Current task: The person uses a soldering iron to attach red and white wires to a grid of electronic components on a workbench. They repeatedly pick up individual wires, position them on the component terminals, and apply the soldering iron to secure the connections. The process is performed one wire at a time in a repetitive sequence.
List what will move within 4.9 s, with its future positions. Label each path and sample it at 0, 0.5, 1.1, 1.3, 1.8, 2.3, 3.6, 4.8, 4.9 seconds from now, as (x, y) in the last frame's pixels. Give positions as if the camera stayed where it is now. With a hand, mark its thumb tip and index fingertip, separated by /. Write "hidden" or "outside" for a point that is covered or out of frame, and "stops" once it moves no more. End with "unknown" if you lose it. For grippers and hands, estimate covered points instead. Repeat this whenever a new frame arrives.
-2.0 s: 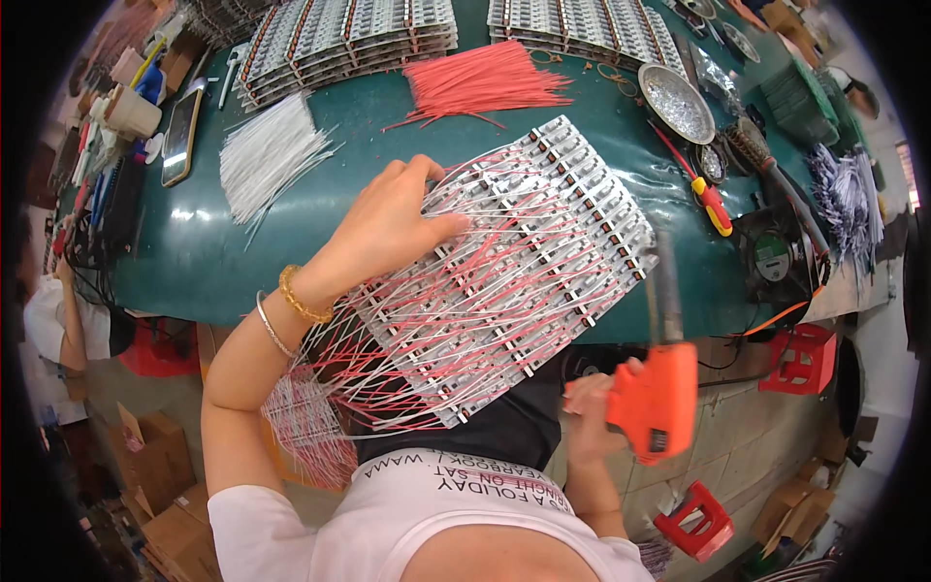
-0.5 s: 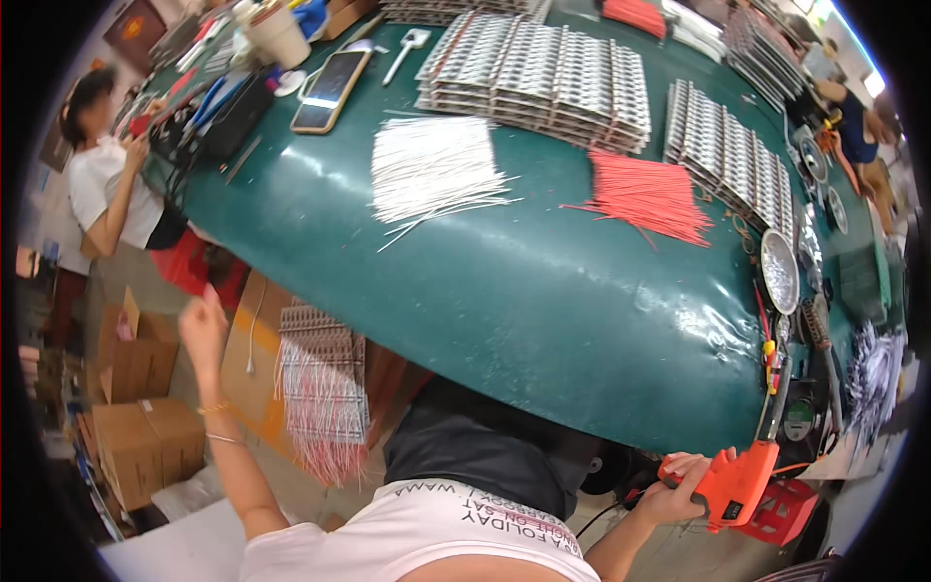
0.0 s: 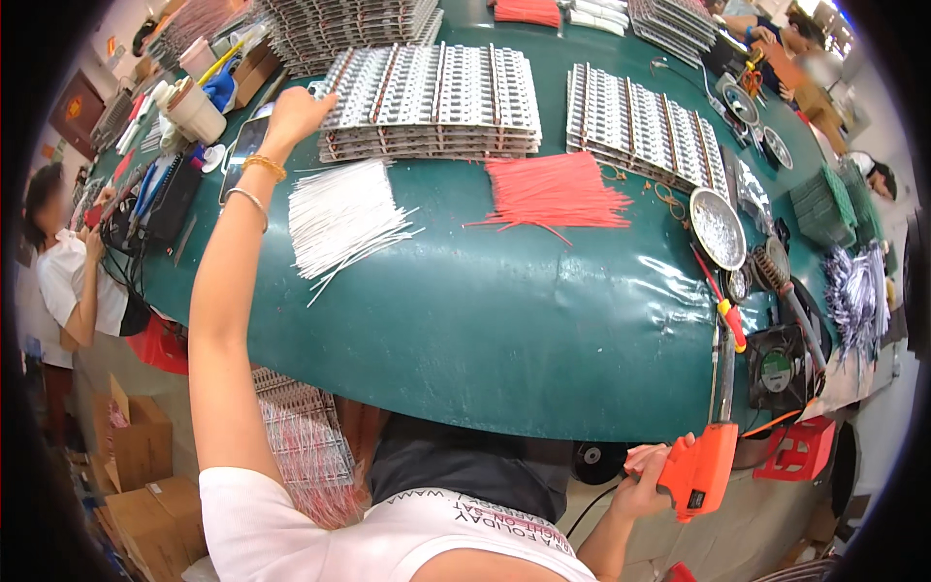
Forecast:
white component grid panel: (432, 87) (538, 318) (602, 357) stops
orange soldering gun: (701, 466) (714, 497) (634, 440) (644, 428) (657, 439) (684, 514) (623, 512) (627, 524) (624, 521)
small bunch of red wires: hidden hidden hidden hidden hidden (488, 272) (450, 328) (449, 349) (449, 349)
left hand: (332, 100)/(309, 118) (390, 365)/(392, 314) (424, 349)/(428, 340) (403, 243)/(404, 227) (571, 169)/(562, 163) (489, 274)/(480, 270) (471, 324)/(462, 325) (473, 345)/(460, 349) (474, 346)/(461, 349)
right hand: (658, 451)/(687, 431) (677, 472)/(705, 456) (615, 433)/(638, 424) (623, 426)/(654, 414) (642, 427)/(667, 421) (635, 500)/(647, 467) (549, 519)/(546, 518) (548, 543)/(562, 524) (549, 544)/(568, 512)

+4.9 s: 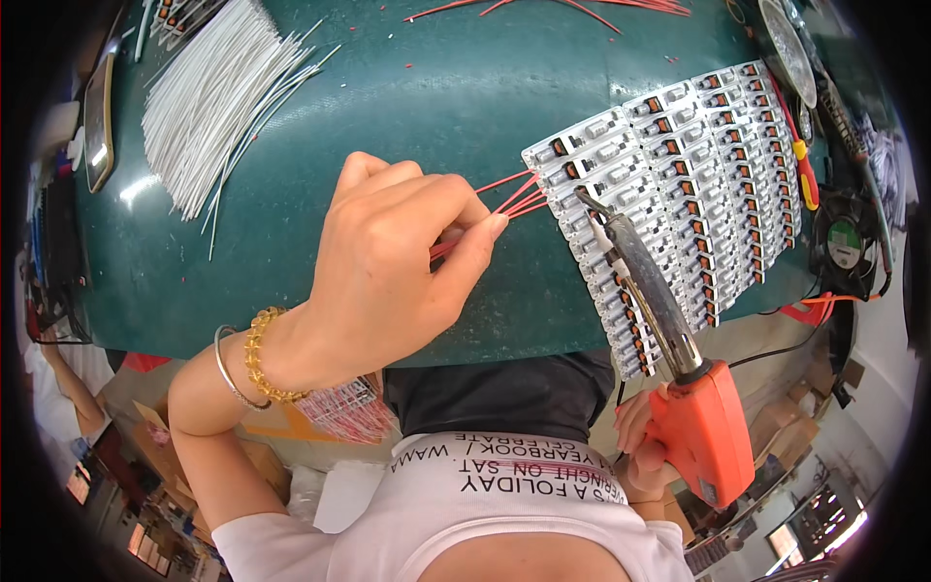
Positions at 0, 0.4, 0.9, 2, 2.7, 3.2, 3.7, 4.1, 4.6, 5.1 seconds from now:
orange soldering gun: (706, 428) (694, 426) (699, 429) (703, 442) (696, 441) stops
small bunch of red wires: (448, 244) (458, 263) (461, 260) (475, 226) (468, 228) (466, 228) (466, 228) (466, 227) stops
left hand: (488, 225)/(469, 241) (493, 240)/(484, 252) (493, 239)/(480, 251) (508, 262)/(494, 277) (513, 289)/(510, 298) (512, 288)/(507, 301) (513, 285)/(506, 296) (513, 284)/(507, 295) (521, 300)/(514, 307) (518, 300)/(515, 303)
right hand: (627, 462)/(640, 412) (618, 460)/(626, 452) (631, 449)/(636, 405) (626, 444)/(631, 434) (623, 447)/(622, 453) (630, 449)/(624, 445) (627, 448)/(622, 442) (625, 451)/(621, 446) (632, 457)/(625, 437) (619, 461)/(627, 431)

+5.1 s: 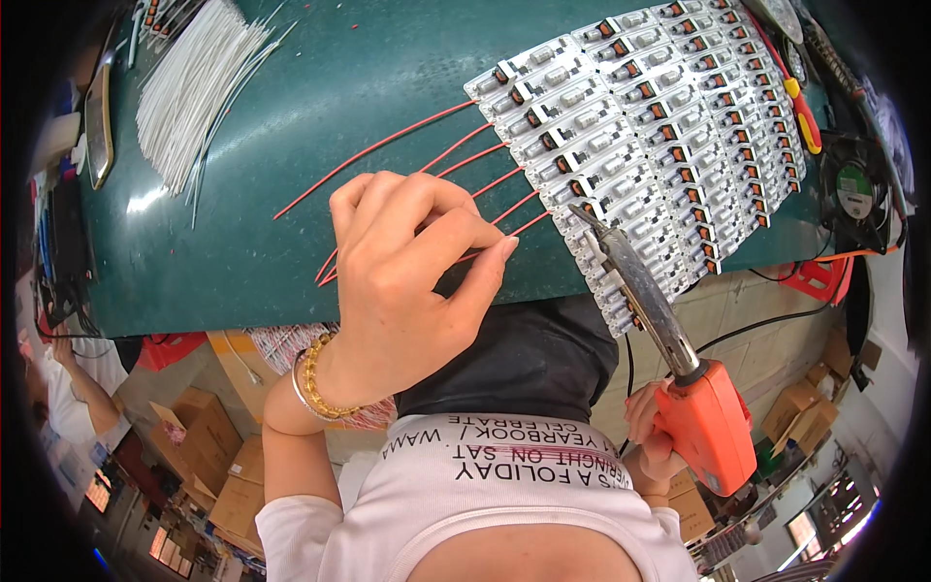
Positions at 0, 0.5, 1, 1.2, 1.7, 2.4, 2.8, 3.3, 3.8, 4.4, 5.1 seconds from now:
orange soldering gun: (708, 422) (744, 402) (749, 384) (750, 382) (743, 408) (703, 422) (712, 429) (710, 427) (717, 441) (709, 439) (696, 441)
small bunch of red wires: (439, 173) (407, 194) stops
small bunch of red wires: hidden hidden hidden outside (516, 99) (491, 267) (489, 267) (487, 270) (495, 283) (503, 281) (530, 279)
left hand: (489, 246)/(481, 247) (494, 136)/(471, 120) outside outside (515, 94)/(500, 101) (524, 254)/(497, 269) (518, 250)/(497, 265) (517, 247)/(498, 261) (536, 268)/(517, 274) (534, 265)/(515, 277) (542, 277)/(525, 287)
right hand: (624, 436)/(635, 405) (697, 435)/(694, 340) (708, 416)/(713, 336) (705, 412)/(708, 331) (703, 436)/(709, 349) (630, 430)/(628, 424) (626, 437)/(631, 415) (639, 464)/(661, 383) (672, 482)/(684, 384) (632, 450)/(635, 419) (622, 454)/(636, 425)

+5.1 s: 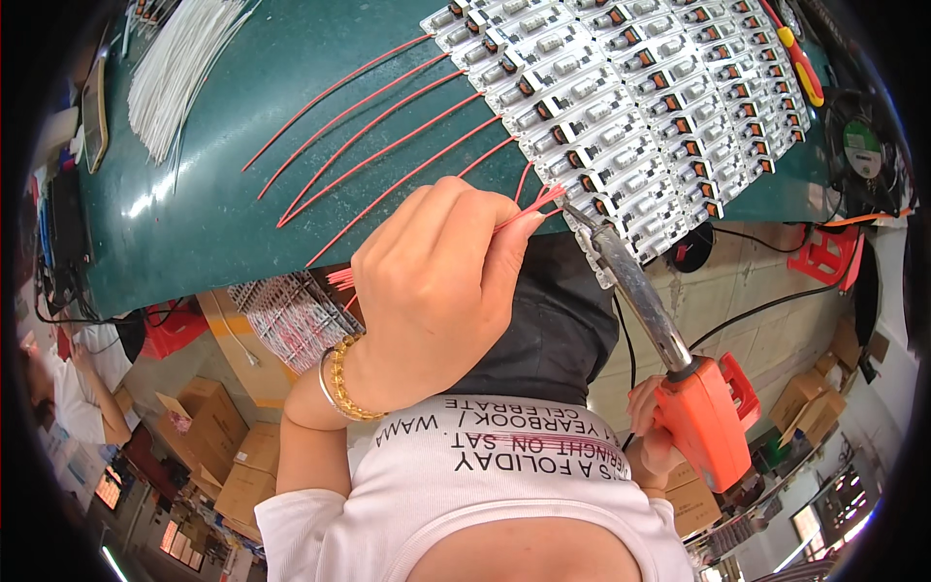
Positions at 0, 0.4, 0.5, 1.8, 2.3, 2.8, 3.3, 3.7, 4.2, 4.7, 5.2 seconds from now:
orange soldering gun: (704, 419) (709, 425) (708, 425) (712, 432) (697, 432) (716, 455) (702, 440) (708, 443) (715, 447) (699, 444) (705, 450)
small bunch of red wires: (506, 221) (518, 217) (518, 217) (522, 243) (535, 245) (530, 231) (548, 273) (548, 273) (538, 291) (556, 283) (558, 282)
left hand: (520, 220)/(500, 229) (521, 224)/(502, 229) (522, 225)/(503, 230) (532, 247)/(521, 258) (538, 254)/(527, 265) (529, 250)/(514, 259) (549, 279)/(542, 282) (549, 278)/(542, 280) (544, 303)/(539, 290) (555, 294)/(550, 304) (556, 292)/(552, 302)
right hand: (623, 432)/(639, 400) (633, 422)/(638, 407) (632, 421)/(637, 408) (637, 455)/(665, 382) (632, 435)/(639, 418) (652, 480)/(676, 399) (634, 468)/(645, 427) (650, 470)/(652, 435) (669, 478)/(657, 452) (640, 470)/(644, 431) (632, 473)/(648, 439)

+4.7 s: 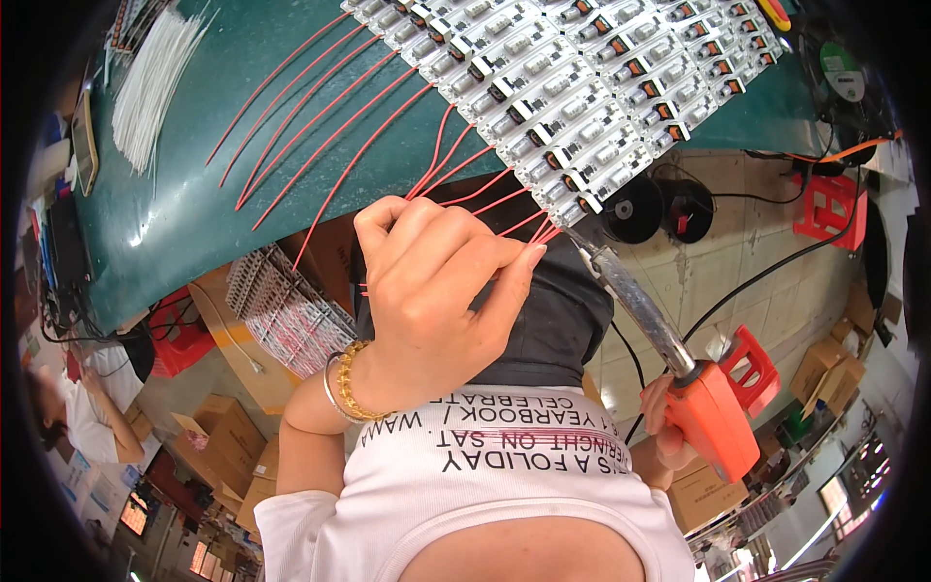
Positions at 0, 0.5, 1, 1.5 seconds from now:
orange soldering gun: (713, 418) (720, 424) (757, 404) (793, 413)
small bunch of red wires: (527, 244) (529, 243) (438, 207) (438, 207)
left hand: (519, 251)/(513, 260) (521, 249)/(514, 258) (362, 84)/(367, 87) outside
right hand: (648, 450)/(652, 407) (640, 454)/(657, 416) (698, 440)/(721, 338) (738, 459)/(753, 345)

